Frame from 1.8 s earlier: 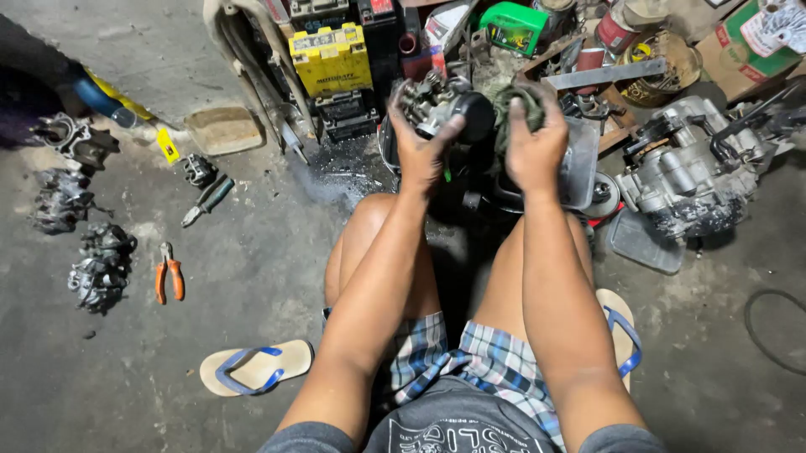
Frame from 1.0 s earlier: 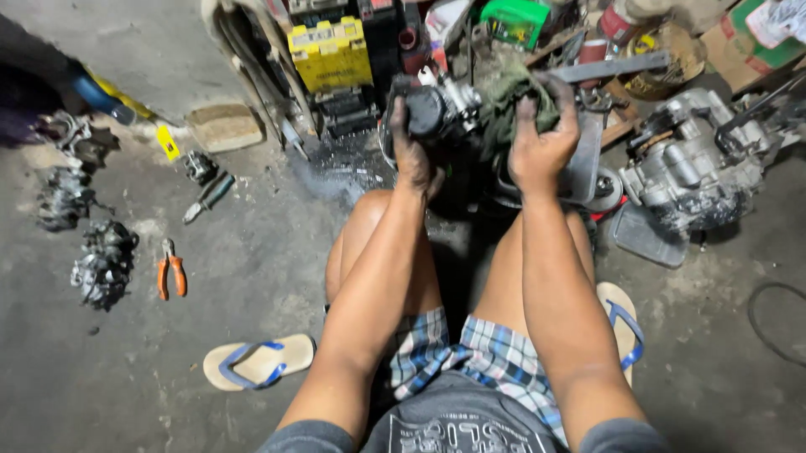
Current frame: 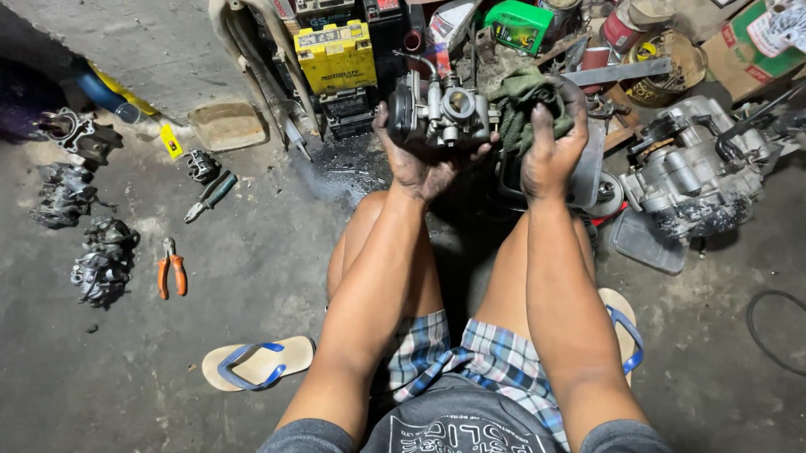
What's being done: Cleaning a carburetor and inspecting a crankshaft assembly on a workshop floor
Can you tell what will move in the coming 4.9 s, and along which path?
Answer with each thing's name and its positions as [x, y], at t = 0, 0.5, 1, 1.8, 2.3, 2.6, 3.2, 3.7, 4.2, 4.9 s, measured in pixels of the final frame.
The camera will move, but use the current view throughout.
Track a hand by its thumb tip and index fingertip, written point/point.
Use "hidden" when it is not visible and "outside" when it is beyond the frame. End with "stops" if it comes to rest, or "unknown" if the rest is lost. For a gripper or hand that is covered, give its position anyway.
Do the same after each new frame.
metal carburetor with black cap: [443, 112] [454, 118] [447, 120] [455, 110] [452, 113] [448, 108] [446, 100] [466, 116] [472, 132] [493, 150]
dark green rag: [526, 106] [517, 113] [518, 109] [520, 113] [507, 125] [506, 123] [508, 124] [540, 102] [532, 119] [549, 116]
left hand: [382, 108]/[434, 83] [405, 102]/[440, 97] [420, 93]/[449, 103] [416, 99]/[421, 97] [396, 101]/[411, 86] [395, 97]/[413, 86] [454, 109]/[432, 82] [452, 119]/[440, 104] [445, 134]/[451, 110] [482, 175]/[483, 116]
right hand: [535, 108]/[547, 82] [499, 121]/[512, 92] [502, 120]/[520, 91] [504, 113]/[526, 93] [509, 117]/[512, 103] [498, 116]/[513, 100] [494, 121]/[512, 98] [548, 117]/[561, 90] [538, 119]/[551, 87] [549, 130]/[540, 96]

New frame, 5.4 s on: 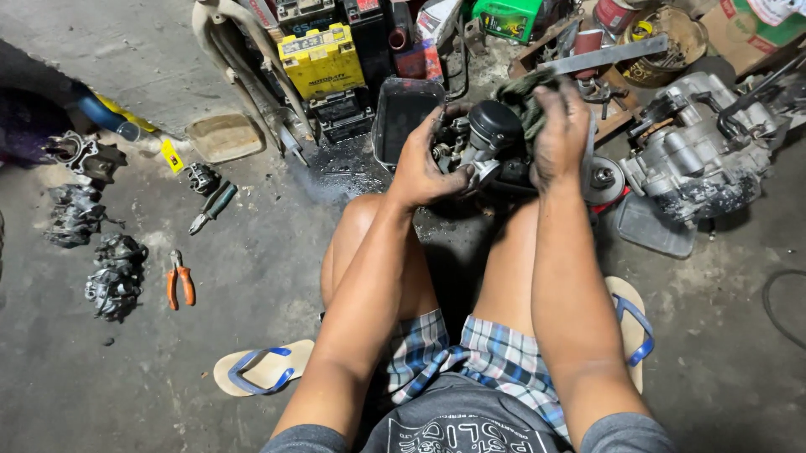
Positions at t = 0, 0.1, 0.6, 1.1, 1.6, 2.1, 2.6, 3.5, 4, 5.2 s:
metal carburetor with black cap: [484, 143] [478, 146] [477, 140] [450, 124] [446, 125] [453, 128] [451, 116] [437, 107] [430, 105] [453, 132]
dark green rag: [526, 101] [522, 109] [526, 115] [503, 113] [509, 117] [513, 111] [496, 117] [488, 130] [506, 126] [520, 112]
left hand: [466, 174]/[463, 110] [471, 178]/[468, 116] [465, 168]/[464, 103] [422, 119]/[441, 103] [417, 129]/[433, 116] [399, 111]/[445, 110] [444, 121]/[443, 100] [427, 113]/[414, 95] [395, 114]/[406, 93] [422, 133]/[453, 106]
right hand: [539, 94]/[552, 70] [525, 115]/[515, 93] [539, 99]/[539, 89] [509, 98]/[520, 78] [517, 98]/[532, 82] [496, 105]/[507, 94] [484, 122]/[484, 99] [499, 131]/[491, 115] [510, 104]/[526, 81] [521, 88]/[520, 68]

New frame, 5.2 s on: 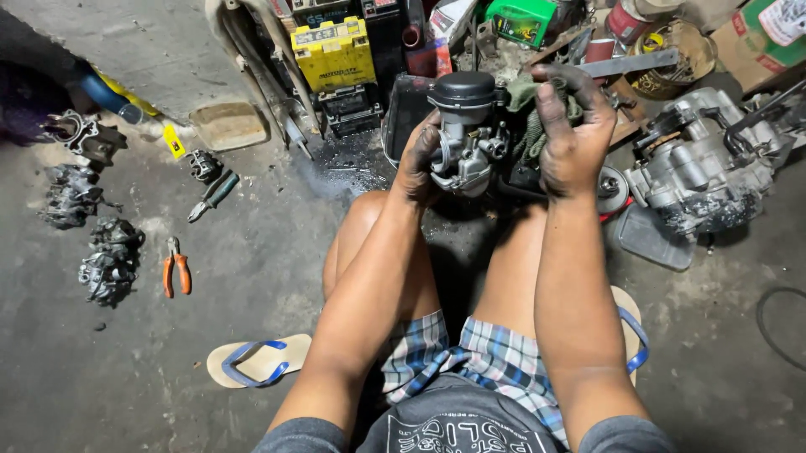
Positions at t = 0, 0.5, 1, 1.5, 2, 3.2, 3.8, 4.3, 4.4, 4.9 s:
metal carburetor with black cap: [465, 132] [476, 132] [434, 104] [421, 99] [433, 103] [427, 96] [422, 91] [413, 83] [419, 85] [455, 107]
dark green rag: [535, 116] [532, 139] [545, 116] [501, 113] [484, 133] hidden hidden hidden hidden hidden
screwdriver with orange and black handle: hidden hidden hidden hidden [550, 180] [534, 159] [531, 155] [534, 139] [533, 144] [521, 129]
left hand: [434, 132]/[466, 106] [466, 154]/[457, 83] [430, 116]/[417, 78] [410, 107]/[407, 77] [426, 114]/[407, 76] [396, 92]/[425, 87] [416, 102]/[417, 92] [423, 103]/[392, 81] [437, 105]/[395, 79] [464, 147]/[424, 84]
right hand: [538, 91]/[538, 71] [515, 106]/[515, 92] [585, 88]/[574, 68] [497, 107]/[511, 80] [503, 126]/[493, 108] [538, 159]/[553, 145] [532, 166]/[546, 158] [535, 145]/[536, 141] [532, 129]/[528, 123] [503, 129]/[510, 101]

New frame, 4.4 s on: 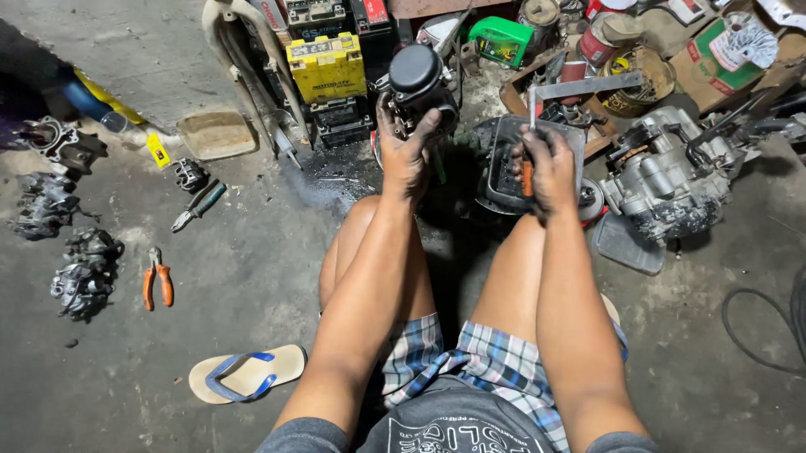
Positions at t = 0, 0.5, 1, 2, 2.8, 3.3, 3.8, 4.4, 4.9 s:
metal carburetor with black cap: [421, 92] [457, 112] [458, 125] [417, 103] [416, 103] [416, 102] [419, 100] stops
screwdriver with orange and black handle: [529, 148] [521, 134] [516, 143] [504, 137] [504, 139] [504, 140] [513, 141] stops
left hand: [438, 111]/[396, 85] [465, 151]/[427, 90] [474, 164]/[416, 86] [452, 124]/[370, 79] [449, 124]/[369, 80] [449, 123]/[369, 79] [451, 125]/[374, 68] [457, 138]/[386, 67] [453, 134]/[375, 68]
right hand: [527, 135]/[522, 129] [503, 134]/[507, 108] [481, 160]/[495, 121] [499, 161]/[507, 124] [499, 161]/[512, 133] [501, 163]/[514, 135] [507, 163]/[520, 135] [525, 161]/[522, 147] [524, 164]/[539, 145]

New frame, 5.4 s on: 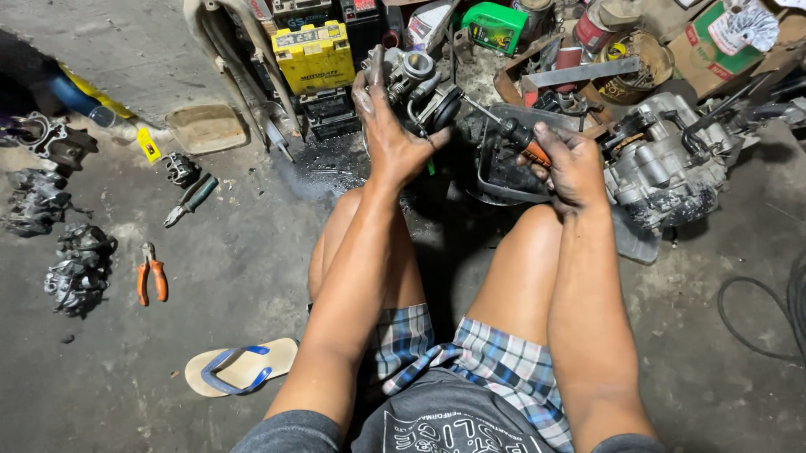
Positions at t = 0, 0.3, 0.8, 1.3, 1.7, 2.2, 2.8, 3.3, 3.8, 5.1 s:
metal carburetor with black cap: [418, 91] [420, 90] [419, 88] [420, 83] [424, 89] [428, 94] [434, 101] [431, 96] [450, 106] [473, 120]
screwdriver with orange and black handle: [516, 133] [514, 134] [522, 129] [525, 124] [516, 135] [538, 135] [517, 155] [516, 154] hidden hidden
left hand: [448, 129]/[376, 56] [451, 126]/[382, 56] [449, 125]/[391, 59] [450, 121]/[388, 55] [453, 128]/[398, 63] [443, 111]/[399, 75] [387, 96]/[428, 90] [377, 98]/[431, 98] [391, 92]/[449, 95] [416, 105]/[433, 89]
right hand: [541, 128]/[532, 133] [528, 142]/[532, 135] [543, 124]/[542, 135] [523, 146]/[539, 119] [536, 139]/[526, 144] [542, 142]/[559, 142] [523, 161]/[532, 161] [517, 136]/[532, 133] [470, 155]/[500, 97] [475, 151]/[486, 121]

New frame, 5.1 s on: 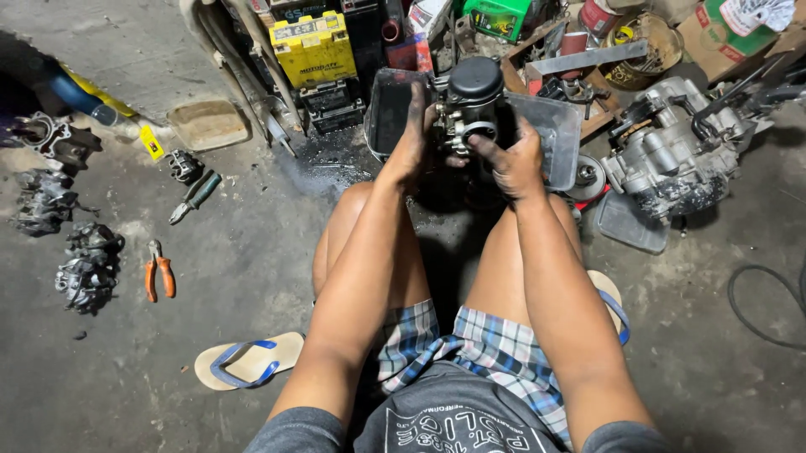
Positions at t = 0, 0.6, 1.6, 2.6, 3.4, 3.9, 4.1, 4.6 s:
metal carburetor with black cap: [471, 111] [482, 105] [478, 108] [445, 125] [471, 107] [508, 90] [559, 87] [714, 141]
left hand: [413, 97]/[431, 81] [436, 93]/[433, 72] [428, 90]/[425, 72] [403, 83]/[440, 90] [424, 88]/[447, 91] [482, 99]/[469, 84] [528, 103]/[520, 84] [693, 142]/[655, 131]
right hand: [473, 143]/[484, 112] [485, 135]/[490, 118] [480, 141]/[486, 117] [458, 166]/[483, 110] [472, 140]/[488, 106] [504, 113]/[518, 108] [559, 122]/[568, 104] [707, 169]/[714, 153]

